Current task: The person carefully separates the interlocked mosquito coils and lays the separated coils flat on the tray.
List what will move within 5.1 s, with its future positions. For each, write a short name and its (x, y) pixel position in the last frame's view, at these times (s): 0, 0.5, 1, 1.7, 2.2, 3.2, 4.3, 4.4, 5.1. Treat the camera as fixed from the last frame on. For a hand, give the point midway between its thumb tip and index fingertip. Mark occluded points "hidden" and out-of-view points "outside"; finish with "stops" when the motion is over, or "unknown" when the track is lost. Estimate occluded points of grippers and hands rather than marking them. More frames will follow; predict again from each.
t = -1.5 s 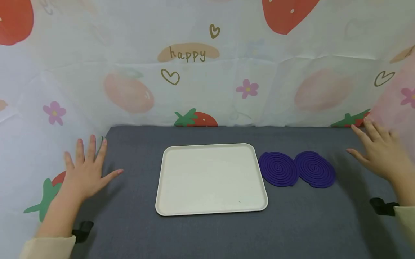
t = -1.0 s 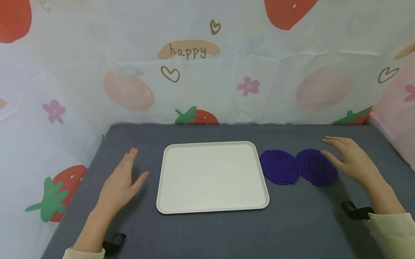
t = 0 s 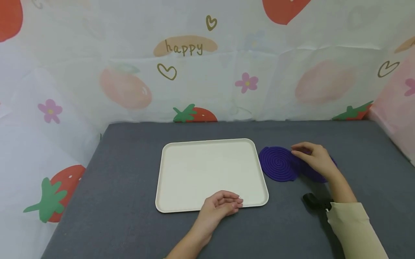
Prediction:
purple spiral mosquito coil: (278, 163) (278, 163) (278, 163) (282, 162) (291, 157) (246, 151) (222, 156) stops
purple spiral mosquito coil: (278, 163) (278, 163) (278, 163) (282, 162) (291, 157) (246, 151) (222, 156) stops
left hand: (234, 196) (273, 201) (272, 181) (271, 181) (269, 177) (231, 157) (213, 157) stops
right hand: (284, 148) (281, 148) (281, 148) (285, 148) (297, 143) (258, 141) (225, 151) stops

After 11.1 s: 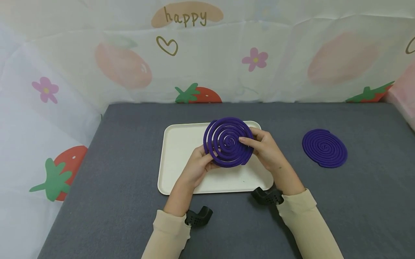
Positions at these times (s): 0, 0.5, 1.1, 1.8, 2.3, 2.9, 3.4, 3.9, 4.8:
purple spiral mosquito coil: (229, 142) (228, 141) (227, 141) (228, 142) (227, 141) (226, 142) (227, 142) (227, 144) (215, 141)
purple spiral mosquito coil: (229, 142) (228, 141) (227, 141) (228, 141) (227, 141) (226, 141) (227, 141) (227, 143) (216, 140)
left hand: (219, 147) (218, 146) (217, 146) (218, 146) (216, 146) (214, 146) (213, 145) (216, 146) (207, 143)
right hand: (234, 137) (234, 136) (238, 134) (238, 134) (239, 133) (240, 132) (241, 133) (240, 133) (237, 135)

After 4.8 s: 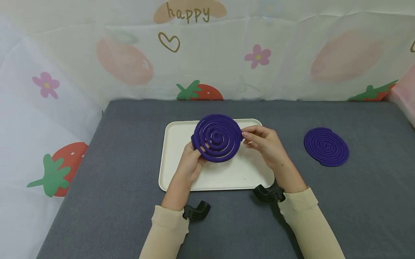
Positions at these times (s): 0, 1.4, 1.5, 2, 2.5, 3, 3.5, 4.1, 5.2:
right hand: (238, 133) (231, 139) (232, 138) (232, 138) (232, 138) (234, 134) stops

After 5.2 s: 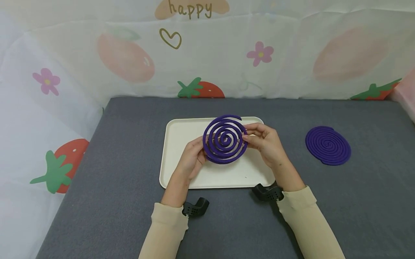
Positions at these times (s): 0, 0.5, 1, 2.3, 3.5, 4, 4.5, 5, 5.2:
purple spiral mosquito coil: (224, 140) (221, 139) (220, 138) (215, 133) (201, 134) (198, 136) (196, 136) stops
purple spiral mosquito coil: (226, 139) (229, 134) (231, 135) (242, 127) (246, 128) stops
left hand: (208, 137) (207, 137) (208, 137) (206, 135) (192, 135) (190, 138) (187, 137) (180, 132) (178, 131)
right hand: (238, 132) (242, 128) (240, 132) (248, 125) (252, 125) (252, 127) (253, 127) (257, 124) (258, 124)

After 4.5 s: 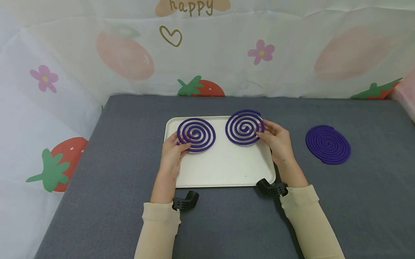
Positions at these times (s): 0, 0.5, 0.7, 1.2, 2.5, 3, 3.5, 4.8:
left hand: (187, 136) (179, 131) (178, 130) (173, 127) (263, 151) (293, 153) (296, 147) (302, 148)
right hand: (254, 126) (258, 123) (258, 123) (260, 122) (314, 131) (329, 135) (343, 140) (341, 143)

